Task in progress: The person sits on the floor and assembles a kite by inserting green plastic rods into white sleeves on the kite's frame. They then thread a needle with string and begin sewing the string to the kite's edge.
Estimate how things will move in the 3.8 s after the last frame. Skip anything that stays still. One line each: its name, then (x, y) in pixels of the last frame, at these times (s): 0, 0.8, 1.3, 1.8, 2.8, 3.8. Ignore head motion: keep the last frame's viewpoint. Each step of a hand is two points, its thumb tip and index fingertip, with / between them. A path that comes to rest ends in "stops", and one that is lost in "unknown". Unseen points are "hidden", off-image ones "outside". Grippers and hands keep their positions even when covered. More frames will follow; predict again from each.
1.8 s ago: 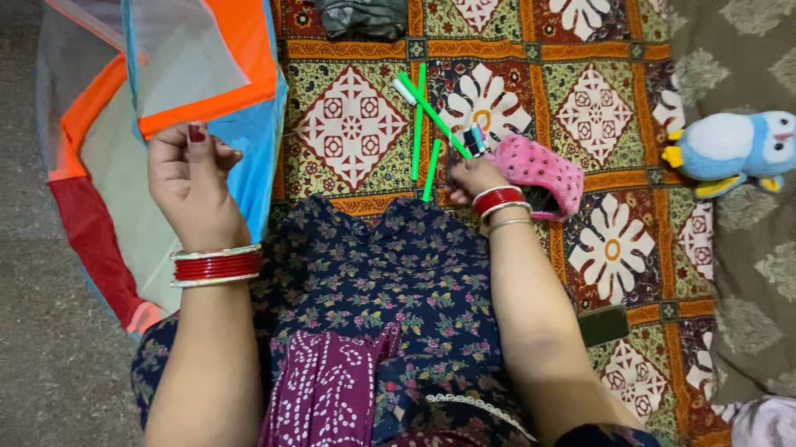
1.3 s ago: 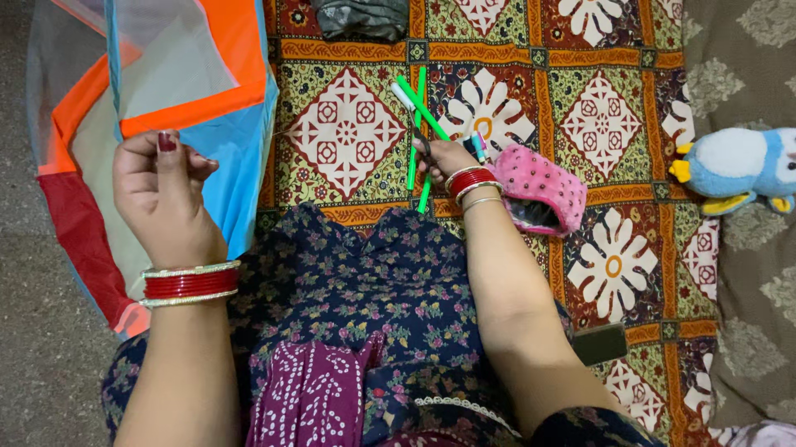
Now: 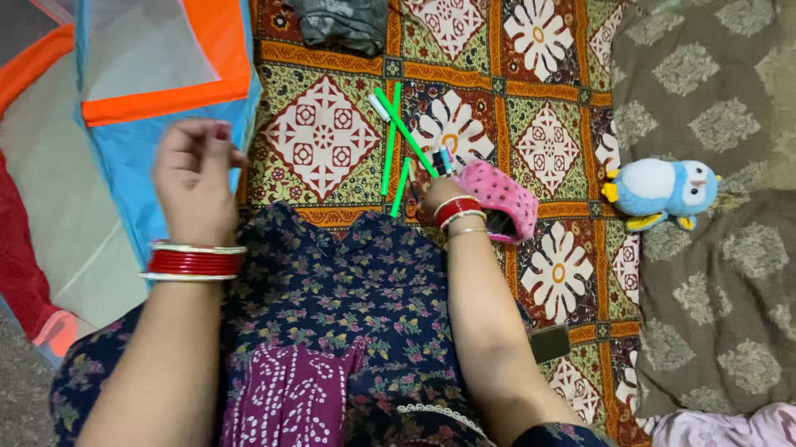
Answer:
needle with white thread: hidden hidden hidden (346, 188) (295, 178) (286, 181)
left hand: (220, 130)/(218, 130) (352, 200)/(357, 187) (368, 219)/(370, 219) (316, 195)/(326, 199) (276, 177)/(294, 154) (255, 174)/(281, 151)
right hand: (423, 198)/(433, 194) (368, 190)/(363, 194) (436, 144)/(432, 153) (510, 128)/(506, 132) (519, 128)/(512, 130) (370, 165)/(365, 157)

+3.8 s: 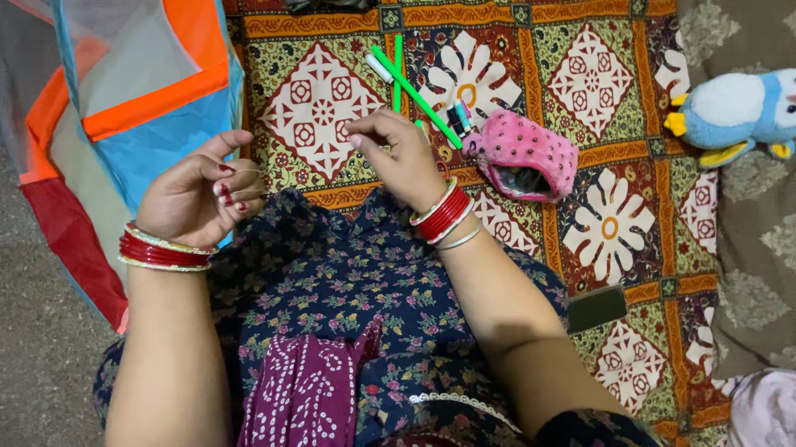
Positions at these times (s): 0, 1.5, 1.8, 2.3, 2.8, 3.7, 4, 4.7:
needle with white thread: (259, 171) (266, 180) (266, 186) (255, 166) (247, 161) (248, 156) (248, 156) (262, 158)
left hand: (222, 169)/(247, 140) (227, 177)/(254, 145) (230, 177)/(256, 146) (212, 166)/(236, 133) (198, 159)/(217, 130) (193, 159)/(205, 136) (194, 160)/(210, 127) (218, 164)/(227, 134)
right hand: (354, 141)/(348, 132) (285, 196)/(285, 180) (280, 198)/(281, 184) (289, 192)/(294, 189) (293, 190)/(298, 189) (302, 187)/(306, 185) (306, 187)/(311, 184) (461, 82)/(452, 74)

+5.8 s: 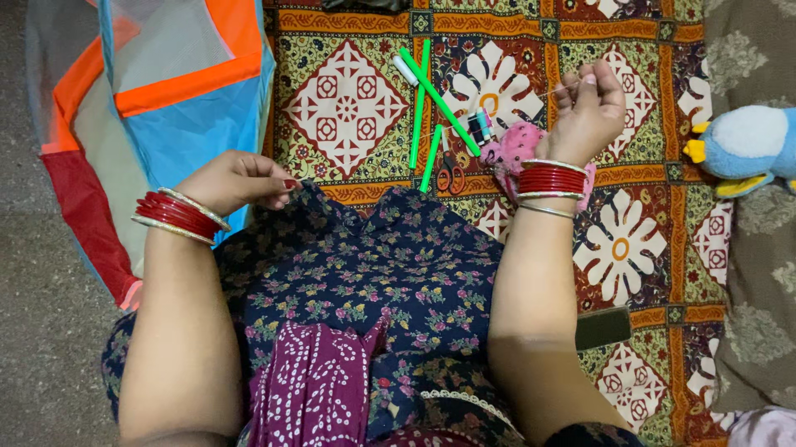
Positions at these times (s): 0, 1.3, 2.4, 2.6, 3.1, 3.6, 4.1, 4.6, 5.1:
needle with white thread: (541, 94) (327, 160) (349, 157) (346, 156) (346, 148) (350, 142) (350, 139) (349, 154) (364, 154)
left hand: (287, 183)/(287, 193) (299, 169)/(309, 175) (310, 160)/(327, 170) (308, 157)/(326, 164) (306, 152)/(323, 159) (312, 156)/(334, 160) (312, 156)/(326, 167) (348, 163)/(348, 136) (346, 175)/(360, 175)
right hand: (593, 76)/(597, 62) (351, 141)/(345, 146) (380, 133)/(373, 140) (376, 139)/(372, 144) (379, 133)/(373, 139) (389, 116)/(383, 123) (389, 116)/(381, 121) (350, 158)/(354, 159) (371, 122)/(376, 123)

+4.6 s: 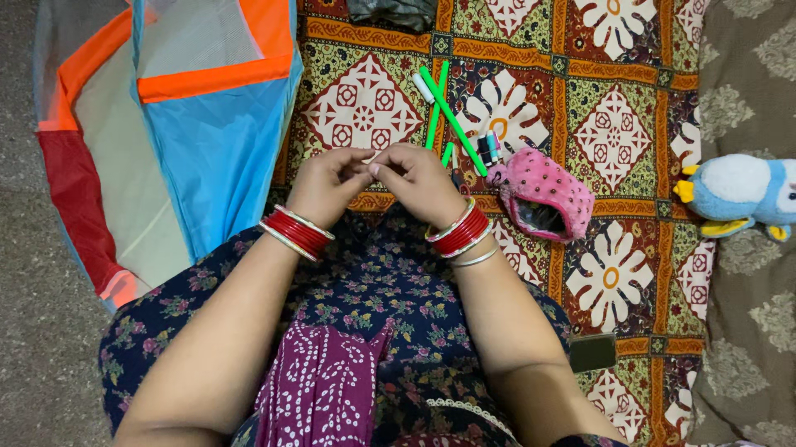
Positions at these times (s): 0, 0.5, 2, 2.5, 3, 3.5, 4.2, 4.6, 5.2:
needle with white thread: (371, 165) (385, 166) (349, 147) (363, 154) (383, 160) (388, 161) (387, 154) (374, 146) (365, 140)
left hand: (368, 173)/(371, 148) (364, 185)/(376, 186) (319, 143)/(326, 130) (337, 152)/(329, 154) (366, 174)/(340, 173) (375, 176)/(352, 182) (354, 175)/(345, 166) (329, 161)/(328, 159) (315, 151)/(308, 151)
right hand: (373, 169)/(375, 170) (398, 137)/(402, 139) (370, 171)/(375, 174) (385, 158)/(389, 160) (404, 141)/(403, 147) (397, 144)/(398, 150) (415, 130)/(419, 135) (413, 130)/(418, 135) (406, 130)/(410, 133)

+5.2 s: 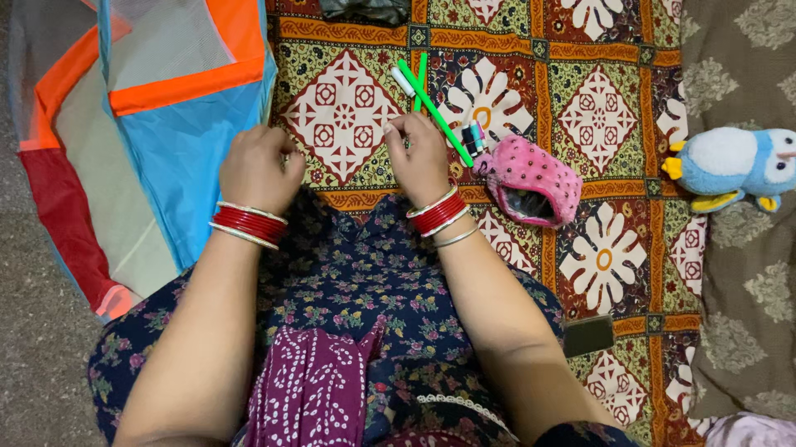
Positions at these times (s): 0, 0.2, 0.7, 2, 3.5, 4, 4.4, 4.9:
needle with white thread: (346, 139) (306, 129) (332, 117) (375, 149) (343, 118) (331, 132) hidden hidden
blue, orange and mesh fabric kite: (137, 137) (137, 137) (137, 137) (137, 137) (137, 137) (137, 137) (137, 137) (135, 118)
left hand: (295, 153)/(288, 153) (256, 133)/(250, 136) (173, 139)/(175, 138) (357, 179)/(342, 142) (215, 137)/(224, 126) (227, 149)/(233, 143) (228, 149)/(210, 118) (147, 134)/(119, 146)
right hand: (388, 127)/(392, 130) (425, 109)/(420, 102) (499, 112)/(504, 97) (397, 151)/(396, 149) (603, 103)/(596, 105) (599, 104)/(593, 107) (549, 93)/(546, 102) (383, 151)/(387, 147)

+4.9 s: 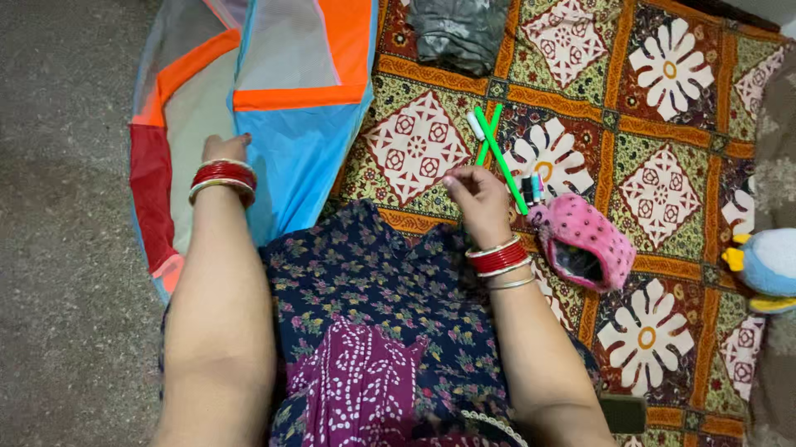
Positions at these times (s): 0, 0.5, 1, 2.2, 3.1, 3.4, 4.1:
blue, orange and mesh fabric kite: (243, 124) (244, 124) (224, 143) (283, 146) (409, 178) (415, 168) (379, 234)
left hand: (248, 139)/(221, 145) (307, 107)/(287, 58) (327, 101)/(328, 62) (255, 185)/(254, 175) (281, 280)/(273, 256) (312, 272)/(305, 232) (380, 421)/(388, 406)
right hand: (449, 181)/(452, 178) (425, 184)/(421, 179) (322, 183)/(318, 176) (426, 170)/(421, 152) (550, 217)/(550, 207) (567, 219)/(570, 201) (564, 201)/(558, 190)

